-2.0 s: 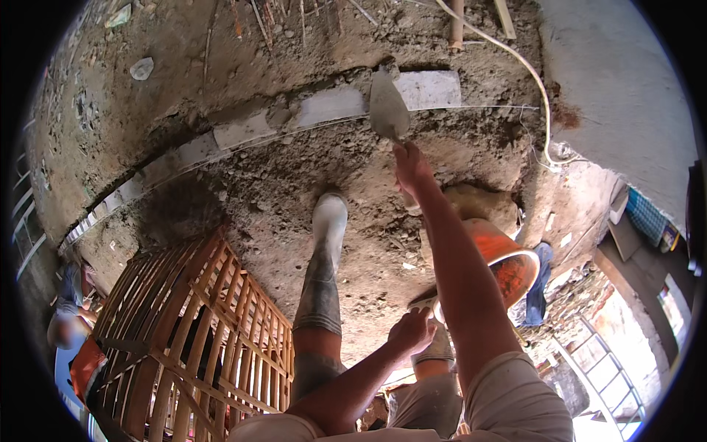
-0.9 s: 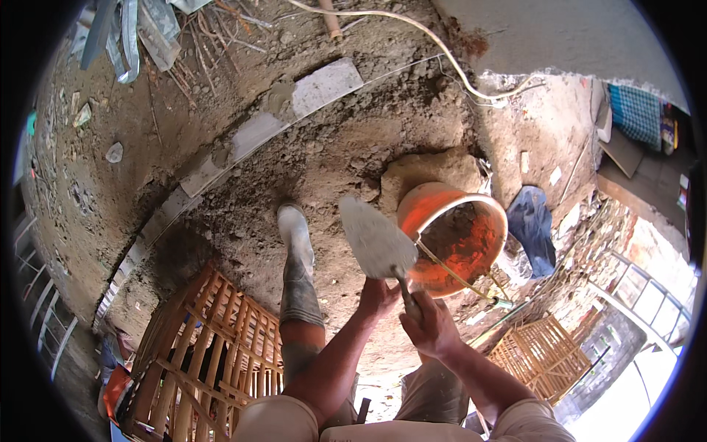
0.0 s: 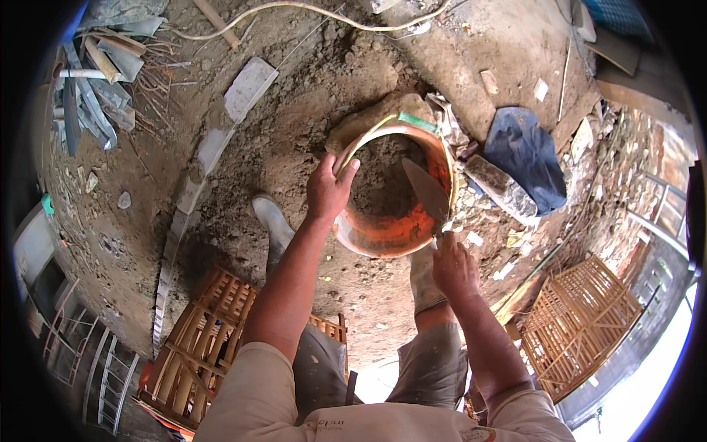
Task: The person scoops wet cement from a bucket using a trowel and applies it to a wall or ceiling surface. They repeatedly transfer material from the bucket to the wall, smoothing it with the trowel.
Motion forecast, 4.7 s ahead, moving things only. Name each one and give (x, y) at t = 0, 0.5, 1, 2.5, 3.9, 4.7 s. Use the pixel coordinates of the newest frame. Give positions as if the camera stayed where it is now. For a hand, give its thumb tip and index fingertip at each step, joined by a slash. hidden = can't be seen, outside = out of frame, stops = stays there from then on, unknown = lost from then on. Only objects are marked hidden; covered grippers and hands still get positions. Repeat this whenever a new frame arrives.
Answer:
steel trowel with wooden handle: (432, 201) (402, 193) (395, 210) (310, 152) (311, 183) (295, 207)
orange cement bucket: (392, 190) (405, 200) (389, 203) (283, 186) stops
left hand: (357, 163)/(341, 166) (361, 200)/(356, 198) (357, 227)/(347, 232) (273, 215)/(265, 218) (263, 219)/(255, 226) (260, 215)/(252, 221)
right hand: (436, 254)/(447, 233) (406, 225)/(415, 206) (415, 251)/(414, 235) (335, 171)/(336, 163) (339, 206)/(338, 193) (315, 223)/(311, 211)

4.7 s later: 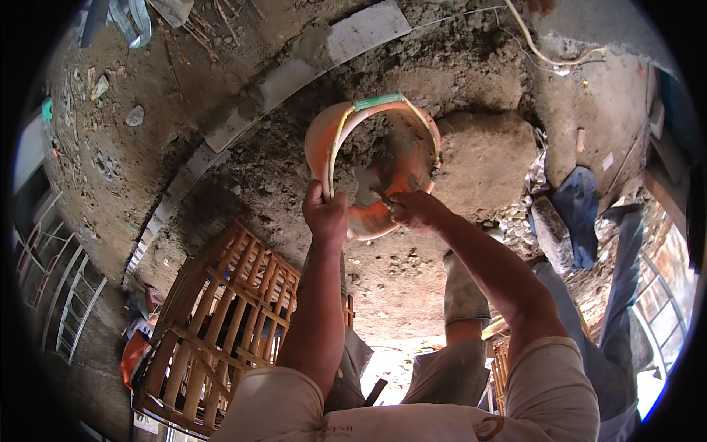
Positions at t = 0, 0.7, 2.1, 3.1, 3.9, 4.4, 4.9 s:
steel trowel with wooden handle: (373, 190) (435, 158) (384, 178) (382, 191) (423, 165) (433, 32) (468, 59)
left hand: (340, 192)/(330, 198) (320, 196)/(312, 179) (337, 193)/(332, 194) (340, 193)/(335, 194) (327, 192)/(322, 183) stops
right hand: (395, 217)/(390, 201) (463, 222)/(463, 197) (414, 212)/(402, 191) (409, 218)/(401, 205) (451, 225)/(445, 194) (449, 74)/(431, 62) (473, 91)/(482, 91)

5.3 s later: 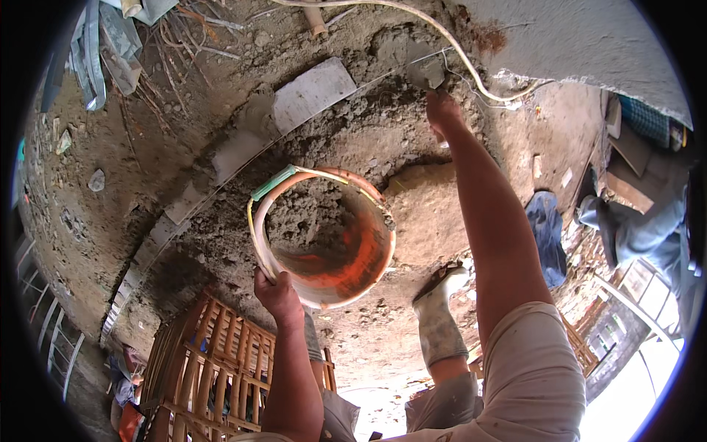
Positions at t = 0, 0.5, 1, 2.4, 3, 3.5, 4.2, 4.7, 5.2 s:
steel trowel with wooden handle: (429, 75) (402, 89) (424, 127) (368, 296) (368, 296) hidden hidden hidden hidden
orange cement bucket: (323, 238) (320, 237) (322, 239) (318, 244) (359, 278) (359, 278) (359, 278) hidden hidden
left hand: (286, 275)/(280, 265) (279, 276)/(272, 264) (279, 272)/(269, 258) (279, 275)/(261, 263) (342, 328)/(333, 307) (436, 359)/(432, 342) (481, 382)/(484, 356) (527, 369)/(530, 344) (558, 370)/(560, 357)
right hand: (430, 90)/(433, 93) (407, 109)/(414, 109) (430, 162)/(437, 159) (390, 318)/(395, 291) (457, 350)/(460, 333) (492, 364)/(491, 354) (487, 409)/(488, 400) (472, 408)/(470, 400) (480, 406)/(479, 401)

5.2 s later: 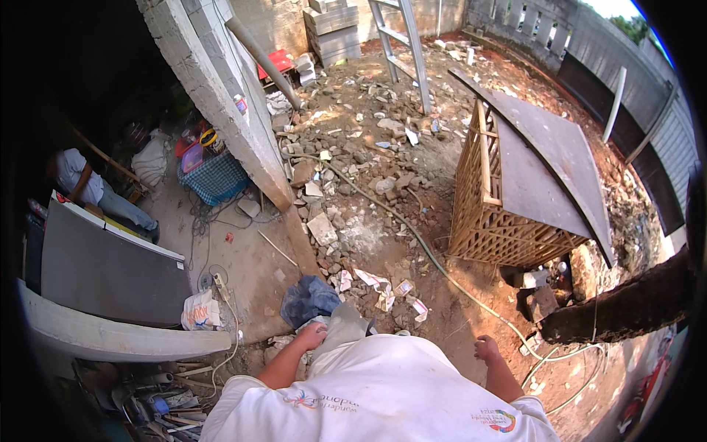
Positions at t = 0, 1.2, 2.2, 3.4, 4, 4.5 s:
left hand: (326, 335)/(326, 327) (316, 234)/(313, 240) (294, 150)/(294, 154) (310, 114)/(308, 118) (288, 75)/(287, 80) (311, 72)/(307, 80)
right hand: (473, 344)/(476, 339) (431, 208)/(431, 209) (417, 139)/(417, 140) (363, 69)/(365, 72) (343, 57)/(345, 58) (324, 55)/(324, 57)

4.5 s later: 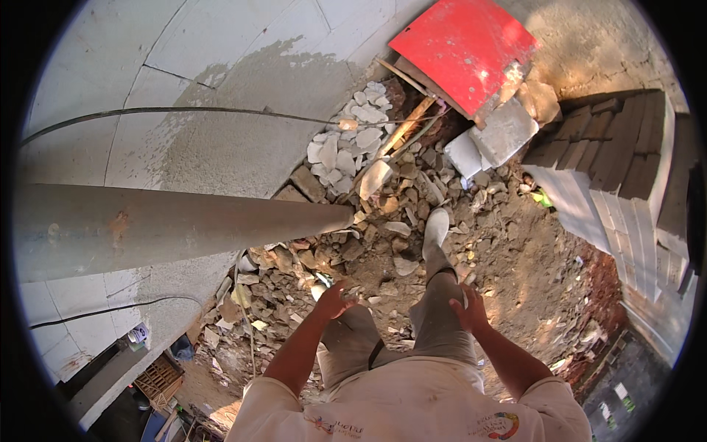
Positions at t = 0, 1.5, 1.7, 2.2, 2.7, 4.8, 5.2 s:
broken grey concrete block: (374, 179) (381, 228) (345, 269) (257, 363) (288, 411) (256, 429) (216, 428)
left hand: (359, 301)/(348, 281) (361, 241)/(383, 232) (338, 283)/(352, 266) (265, 368)/(272, 363) (293, 409)/(306, 412) (256, 429)/(270, 433) (216, 427)/(224, 428)
right hand: (451, 304)/(463, 285) (467, 262)/(479, 240) (379, 262)/(383, 224) (306, 342)/(292, 320) (242, 372)/(235, 364) (187, 369)/(187, 364) (176, 381)/(175, 377)

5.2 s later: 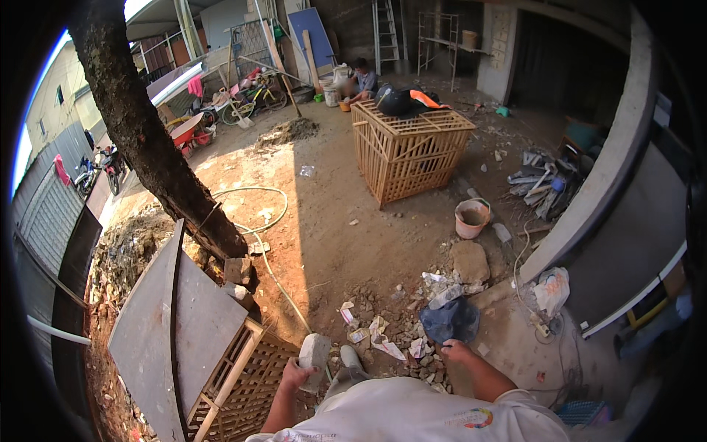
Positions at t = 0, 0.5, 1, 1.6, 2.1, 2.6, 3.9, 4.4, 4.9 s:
broken grey concrete block: (314, 360) (325, 285) (349, 248) (429, 187) (461, 172) (485, 183) (485, 190) (487, 207) (508, 213)
left hand: (318, 371)/(303, 363) (325, 293)/(317, 286) (337, 257)/(333, 246) (417, 190)/(424, 181) (447, 163)/(464, 166) (470, 163)/(482, 155) (481, 180)/(495, 190) (482, 199)/(493, 205) (501, 207)/(511, 209)
right hand: (441, 350)/(444, 344) (446, 361)/(452, 362) (437, 336)/(441, 335) (459, 191)/(459, 199) (469, 173)/(476, 186) (490, 192)/(489, 196) (488, 191)/(483, 210) (483, 208)/(478, 225) (436, 212)/(435, 225)

